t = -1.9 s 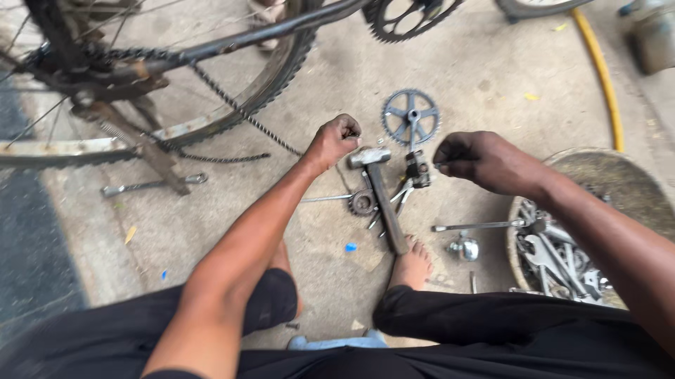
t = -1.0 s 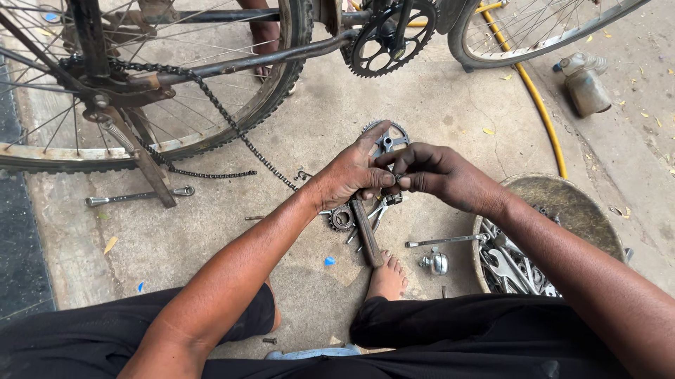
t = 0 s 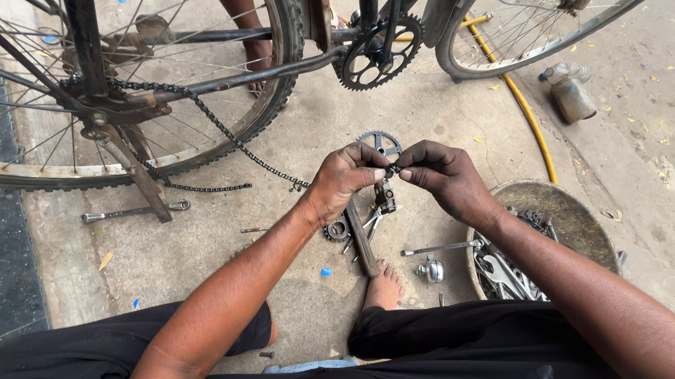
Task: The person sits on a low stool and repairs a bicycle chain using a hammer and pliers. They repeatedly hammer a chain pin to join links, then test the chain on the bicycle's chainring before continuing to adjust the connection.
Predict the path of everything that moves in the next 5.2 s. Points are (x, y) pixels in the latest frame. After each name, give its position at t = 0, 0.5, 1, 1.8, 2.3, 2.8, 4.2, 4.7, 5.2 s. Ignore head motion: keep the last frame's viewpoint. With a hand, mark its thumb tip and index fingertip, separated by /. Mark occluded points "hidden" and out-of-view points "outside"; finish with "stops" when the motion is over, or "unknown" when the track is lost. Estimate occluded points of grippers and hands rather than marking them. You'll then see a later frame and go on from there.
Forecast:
bicycle chain: (218, 124) (215, 119) (214, 119) (221, 135) (225, 127) (223, 127) (212, 178) (229, 172) (226, 138)
small chain link piece: (394, 168) (402, 174) (405, 173) (408, 163) (392, 174) (392, 179) hidden hidden hidden
left hand: (380, 173)/(381, 162) (390, 181)/(393, 170) (391, 181)/(396, 171) (380, 179)/(389, 171) (381, 176)/(384, 173) (381, 180)/(384, 175) (308, 224)/(305, 215) (312, 201)/(311, 194) (327, 186)/(340, 179)
right hand: (403, 175)/(400, 168) (409, 180)/(410, 168) (410, 181)/(414, 170) (411, 166)/(410, 161) (398, 175)/(396, 172) (399, 181)/(394, 170) (367, 272)/(350, 264) (407, 320)/(395, 323) (363, 211)/(381, 221)

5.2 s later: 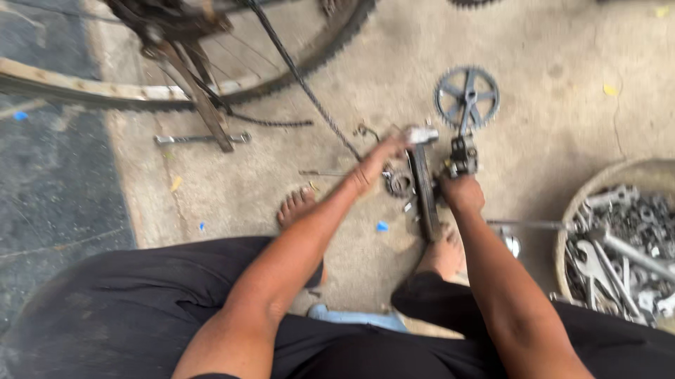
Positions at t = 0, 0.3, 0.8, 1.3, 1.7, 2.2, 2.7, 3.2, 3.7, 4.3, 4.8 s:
bicycle chain: (294, 72) (302, 64) (303, 77) (300, 80) (293, 80) (281, 65) (274, 53) (278, 52) (281, 56) (285, 64) (279, 67)
metal pliers: (441, 181) (490, 193) (426, 117) (410, 165) (396, 190) (391, 159) (387, 151) (390, 152) (386, 164) (362, 210) (362, 210)
left hand: (403, 140)/(418, 131) (418, 140)/(428, 138) (398, 81)/(433, 80) (348, 108)/(345, 102) (335, 154)/(344, 151) (362, 120)/(365, 122) (364, 124)/(367, 122) (367, 125)/(373, 122) (364, 124)/(368, 124) (355, 132)/(355, 133) (360, 139)/(360, 140)
right hand: (438, 171)/(456, 184) (506, 167)/(509, 172) (404, 126)/(407, 117) (396, 169)/(399, 166) (388, 194)/(390, 194) (388, 188)/(382, 172) (391, 179)/(394, 157) (381, 175)/(386, 174) (374, 184)/(382, 193) (366, 156)/(369, 147) (371, 142)/(373, 139)

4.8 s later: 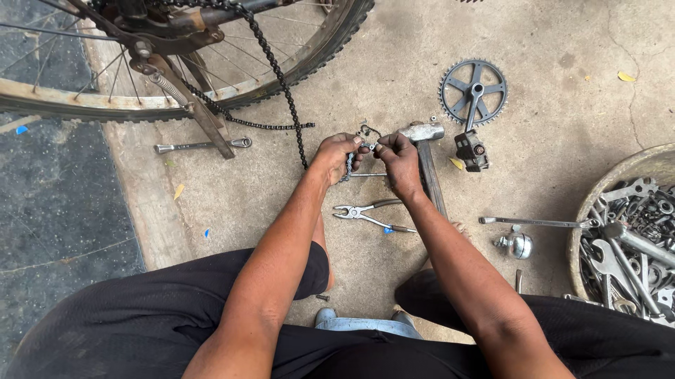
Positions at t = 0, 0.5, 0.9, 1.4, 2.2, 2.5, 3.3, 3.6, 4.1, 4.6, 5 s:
bicycle chain: (276, 68) (275, 65) (280, 75) (292, 92) (289, 95) (291, 101) (305, 102) (309, 101) (314, 106) (313, 104) (305, 96)
hammer with wooden handle: (428, 168) (428, 168) (428, 168) (428, 168) (428, 168) (428, 168) (422, 165) (433, 162) (409, 155) (427, 151) (460, 172)
left hand: (362, 138)/(362, 140) (363, 138)/(365, 139) (367, 145)/(370, 147) (380, 154)/(381, 156) (359, 152)/(357, 152) (359, 151)/(355, 153) (369, 149)/(352, 139) (362, 142)/(354, 138) (371, 143)/(359, 136) (371, 145)/(362, 140) (381, 146)/(383, 142)
right hand: (373, 142)/(375, 139) (380, 140)/(377, 132) (378, 153)/(376, 149) (375, 164)/(378, 158) (374, 165)/(377, 157) (376, 166)/(380, 158) (414, 161)/(438, 150) (427, 159)/(442, 155) (419, 166)/(427, 153) (429, 155)/(441, 152) (409, 153)/(408, 136)

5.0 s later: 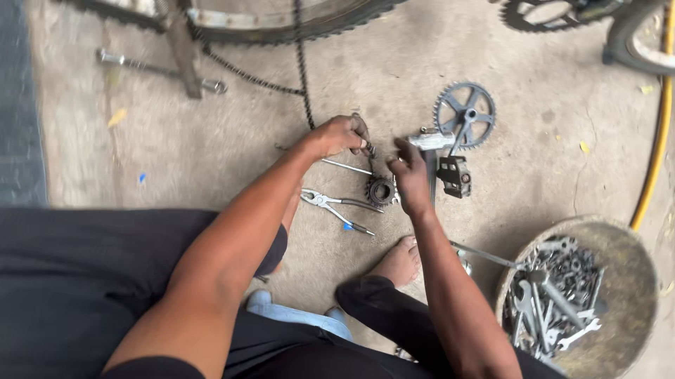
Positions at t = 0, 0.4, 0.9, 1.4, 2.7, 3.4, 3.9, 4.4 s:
bicycle chain: (302, 63) (298, 30) (299, 13) (294, 37) (295, 20) (293, 23) (291, 17) (279, 23)
metal pliers: (331, 206) (331, 206) (331, 206) (331, 206) (412, 194) (411, 193) (415, 195) (409, 185)
left hand: (364, 143)/(367, 140) (395, 146)/(399, 136) (408, 130)/(416, 127) (377, 123)/(378, 127) (409, 146)/(412, 147) (410, 154)/(407, 158) (403, 152)/(404, 153) (395, 155)/(395, 154)
right hand: (391, 161)/(394, 143) (406, 150)/(408, 145) (427, 134)/(428, 133) (411, 142)/(410, 144) (387, 233)/(393, 201) (386, 213)/(392, 206) (393, 214)/(396, 205) (401, 211)/(415, 199)

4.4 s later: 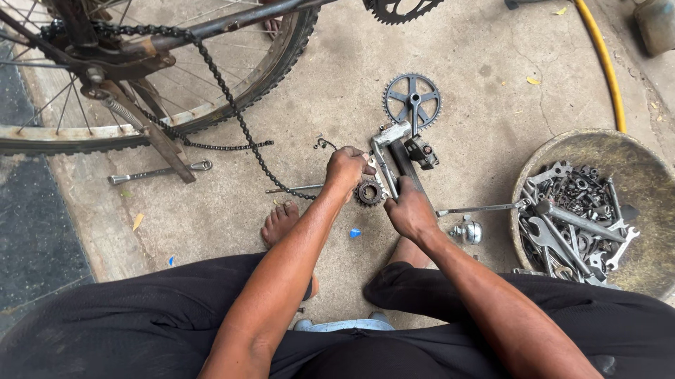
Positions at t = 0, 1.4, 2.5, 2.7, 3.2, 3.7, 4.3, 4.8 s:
bicycle chain: (229, 97) (250, 135) (266, 148) (264, 144) (265, 143) (266, 137) (269, 148) (267, 147)
hammer with wooden handle: (402, 161) (402, 161) (382, 161) (354, 174) (361, 163) (363, 144) stops
metal pliers: (385, 175) (356, 218) stops
left hand: (366, 157)/(367, 156) (318, 170)/(310, 169) (314, 164)/(316, 165) (314, 165)/(315, 164) (313, 164)/(312, 161) (313, 162)/(314, 162) (319, 168)/(314, 166) (318, 170)/(312, 167)
right hand: (389, 200)/(397, 185) (354, 176)/(353, 171) (399, 182)/(405, 172) (378, 190)/(383, 179) (378, 177)/(383, 170) (324, 149)/(321, 138) (340, 174)/(345, 169) (336, 175)/(343, 166)

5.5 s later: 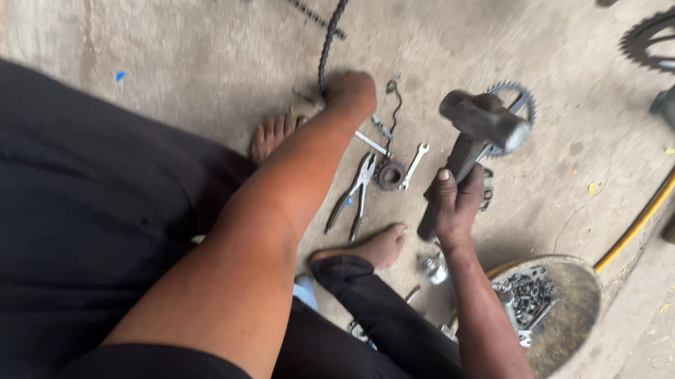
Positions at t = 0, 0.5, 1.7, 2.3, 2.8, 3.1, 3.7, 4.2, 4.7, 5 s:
bicycle chain: (328, 42) (333, 28) (343, 12) (334, 2) outside outside outside outside outside outside
hammer with wooden handle: (464, 156) (435, 161) (433, 152) (426, 177) (414, 178) stops
left hand: (359, 98)/(358, 96) (359, 99)/(356, 93) (367, 94)/(363, 91) (380, 93)/(376, 91) (434, 140)/(438, 129) outside outside outside (648, 16)/outside (532, 39)/outside
right hand: (441, 171)/(448, 172) (418, 173)/(433, 174) (419, 161)/(432, 165) (420, 172)/(432, 174) (441, 146)/(435, 146) (460, 133)/(447, 134) outside outside outside outside

